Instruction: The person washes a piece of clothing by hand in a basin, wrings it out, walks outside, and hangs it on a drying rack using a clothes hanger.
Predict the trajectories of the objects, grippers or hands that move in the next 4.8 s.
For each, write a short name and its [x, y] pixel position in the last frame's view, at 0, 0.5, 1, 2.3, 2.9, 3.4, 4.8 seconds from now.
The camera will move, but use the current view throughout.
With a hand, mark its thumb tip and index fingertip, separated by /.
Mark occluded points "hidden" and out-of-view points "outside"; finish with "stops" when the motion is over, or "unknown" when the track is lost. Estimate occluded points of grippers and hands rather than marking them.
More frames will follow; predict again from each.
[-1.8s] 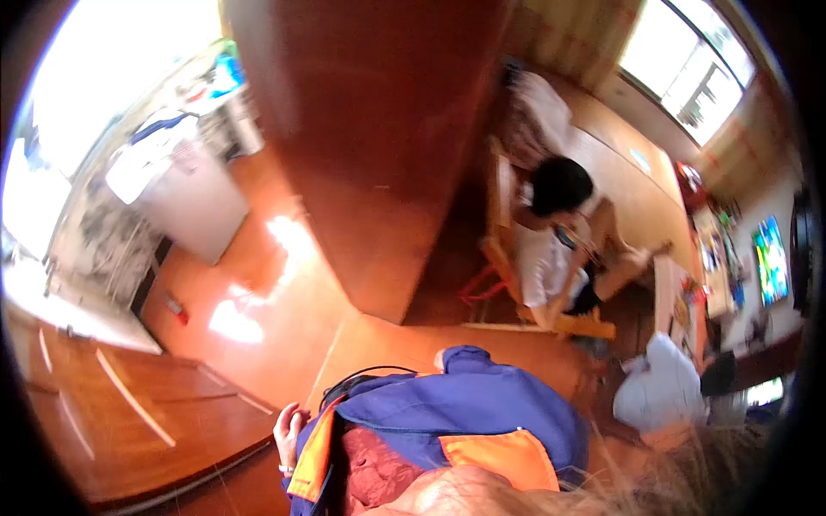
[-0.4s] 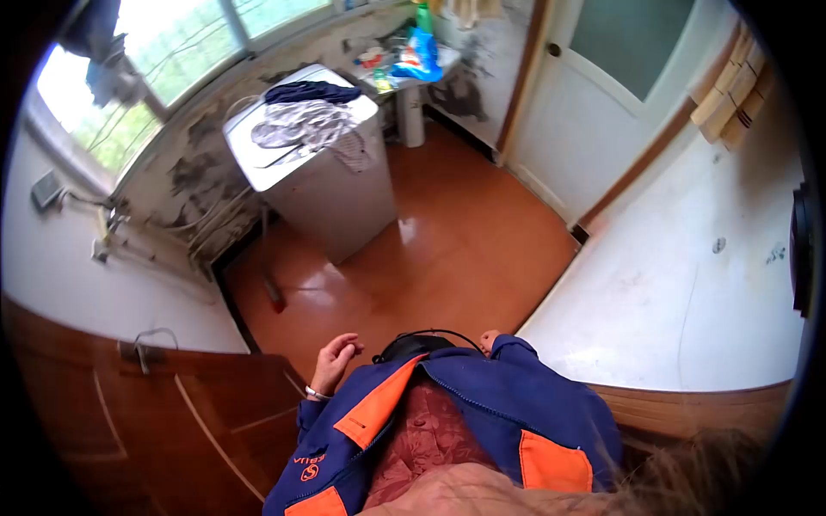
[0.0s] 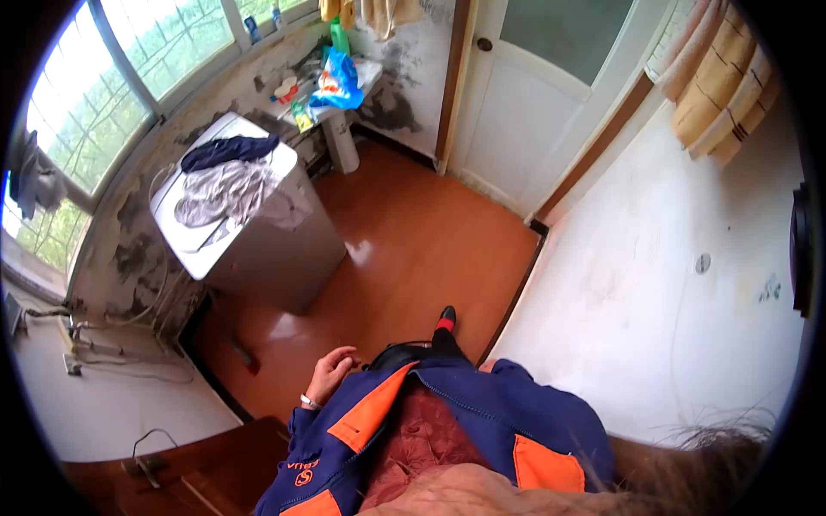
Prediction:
white door with frosted glass panel: [536, 75] [536, 75] [536, 75] [579, 97] [605, 89] [608, 80] [592, 65]
left hand: [351, 358]/[355, 349] [432, 213]/[435, 212] [441, 133]/[444, 135] [476, 70]/[475, 73] [492, 65]/[492, 69] [487, 55]/[487, 58] [491, 46]/[491, 49]
right hand: [475, 364]/[475, 368] [507, 237]/[503, 239] [509, 79]/[510, 60] [535, 37]/[535, 38] [567, 45]/[568, 47] stops

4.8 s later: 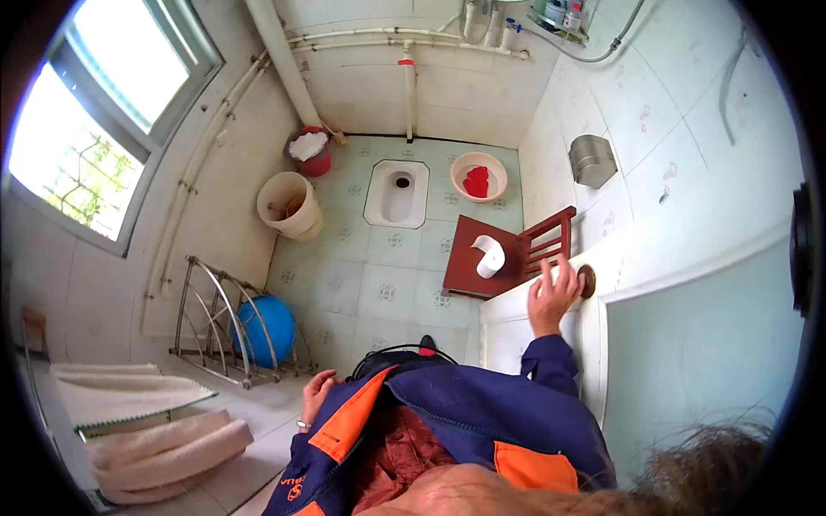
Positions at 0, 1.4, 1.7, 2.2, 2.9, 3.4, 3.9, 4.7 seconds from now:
white door with frosted glass panel: [604, 374] [601, 477] stops
pale pink plastic basin: [479, 178] [479, 178] [479, 178] [479, 178] [473, 181] [432, 162] [357, 162] [193, 279]
small red garment: [476, 182] [476, 182] [476, 182] [476, 182] [475, 183] [436, 164] [360, 164] [201, 285]
left hand: [331, 380]/[335, 372] [314, 221]/[319, 222] [355, 203]/[355, 208] [459, 188]/[463, 191] [448, 204]/[450, 206] [370, 183]/[371, 185] [331, 196]/[330, 201] [217, 330]/[214, 331]
right hand: [544, 279]/[547, 260] [420, 211]/[420, 212] [452, 199]/[449, 201] [463, 195]/[463, 204] [470, 201]/[473, 203] [455, 178]/[454, 179] [397, 149]/[391, 153] [227, 243]/[226, 249]

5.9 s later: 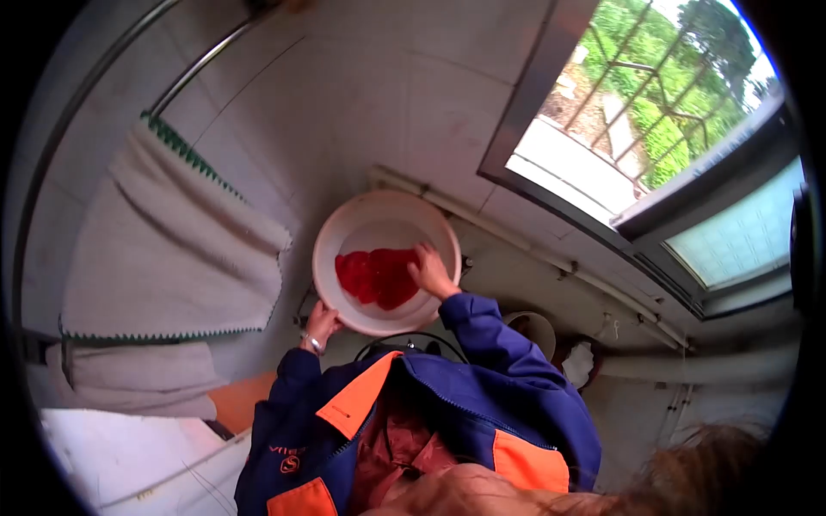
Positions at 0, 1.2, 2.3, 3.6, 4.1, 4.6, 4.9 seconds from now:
small red garment: [378, 276] [370, 275] [387, 259] [400, 276] [449, 269] [420, 262] [413, 254]
left hand: [336, 309]/[334, 296] [357, 249]/[372, 247] [379, 242]/[379, 225] [372, 288]/[376, 264] [378, 293]/[380, 282] [418, 281]/[409, 251] [366, 257]/[365, 241]
right hand: [410, 265]/[415, 245] [362, 256]/[354, 263] [389, 257]/[388, 237] [416, 271]/[396, 247] [471, 230]/[455, 214] [423, 252]/[409, 213] [428, 247]/[414, 203]

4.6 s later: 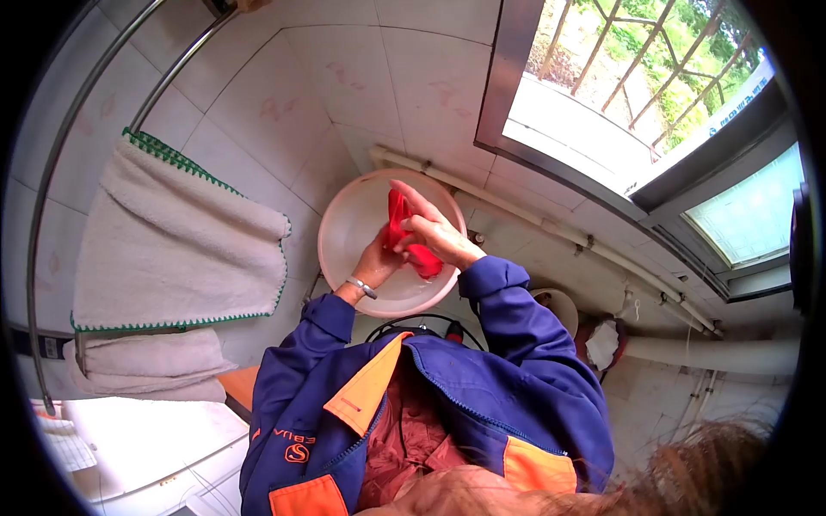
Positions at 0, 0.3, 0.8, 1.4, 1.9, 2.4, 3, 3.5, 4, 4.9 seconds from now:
small red garment: [408, 239] [399, 231] [391, 248] [402, 250] [378, 248] [371, 240] [383, 258] [365, 252] [379, 250] [381, 260]
left hand: [415, 259]/[406, 228] [364, 237]/[363, 221] [374, 222]/[377, 213] [360, 262]/[355, 250] [343, 227]/[348, 218] [338, 239]/[336, 220] [362, 237]/[356, 239] [366, 234]/[380, 233] [369, 232]/[387, 230] [357, 231]/[364, 236]
right hand: [410, 228]/[396, 189] [418, 223]/[402, 179] [427, 229]/[423, 205] [424, 211]/[433, 223] [399, 252]/[394, 256] [410, 243]/[410, 234] [400, 249]/[402, 239] [357, 239]/[361, 250] [371, 229]/[373, 239] [391, 237]/[399, 234]

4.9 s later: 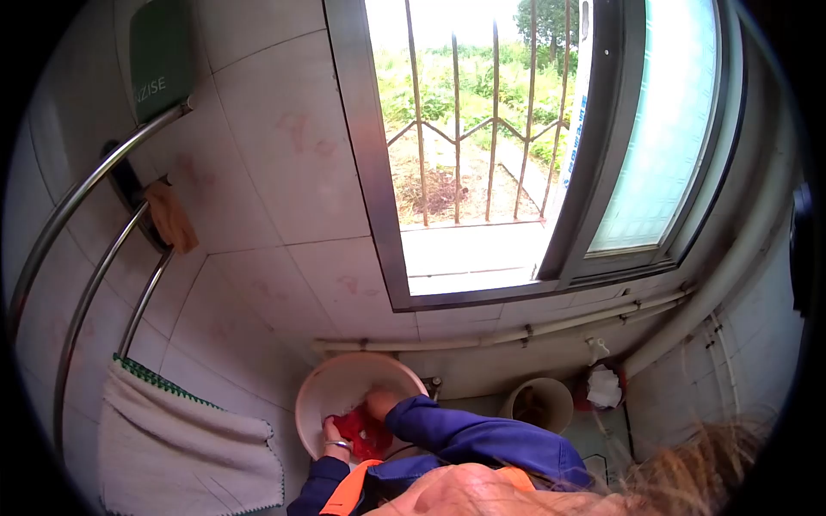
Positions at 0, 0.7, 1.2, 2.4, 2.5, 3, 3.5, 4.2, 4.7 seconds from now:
small red garment: [361, 432] [351, 420] [368, 429] [354, 432] [358, 433] [372, 422] [364, 425] [353, 428] [367, 405]
left hand: [330, 415]/[338, 417] [335, 425]/[344, 420] [346, 422]/[356, 420] [331, 424]/[352, 410] [334, 421]/[353, 409] [346, 419]/[356, 415] [340, 422]/[355, 411] [348, 415]/[354, 411] [357, 426]/[348, 422]
right hand: [360, 410]/[366, 405] [333, 423]/[338, 425] [346, 411]/[353, 414] [344, 426]/[346, 427] [341, 426]/[343, 431] [354, 399]/[362, 398] [350, 421]/[346, 418] [348, 413]/[353, 419] [359, 424]/[348, 403]

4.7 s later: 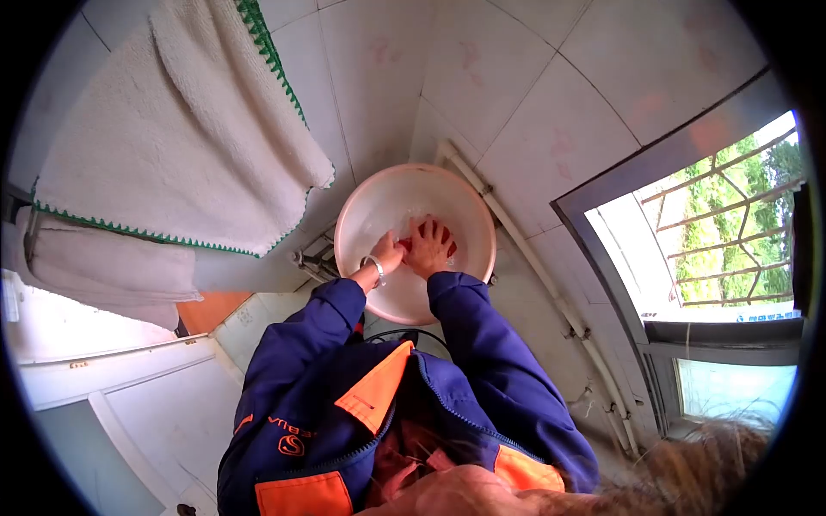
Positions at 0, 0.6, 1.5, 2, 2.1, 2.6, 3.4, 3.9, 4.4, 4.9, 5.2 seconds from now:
small red garment: [427, 239] [406, 238] [406, 238] [406, 235] [406, 244] [404, 235] [399, 235] [404, 242] [397, 267] [395, 225] [417, 237]
left hand: [399, 246]/[393, 234] [350, 249]/[334, 218] [344, 247]/[334, 220] [343, 246]/[333, 220] [344, 247]/[333, 219] [344, 247]/[334, 220] [345, 247]/[335, 220] [344, 245]/[333, 219] [344, 246]/[335, 219] [348, 245]/[334, 216] [391, 248]/[389, 216]
right hand: [404, 247]/[416, 220] [411, 224]/[415, 212] [399, 254]/[399, 238] [403, 220]/[405, 202] [407, 247]/[405, 220] [392, 236]/[398, 232] [397, 240]/[397, 233] [414, 232]/[415, 228] [391, 252]/[394, 248] [414, 208]/[404, 208] [439, 232]/[438, 228]

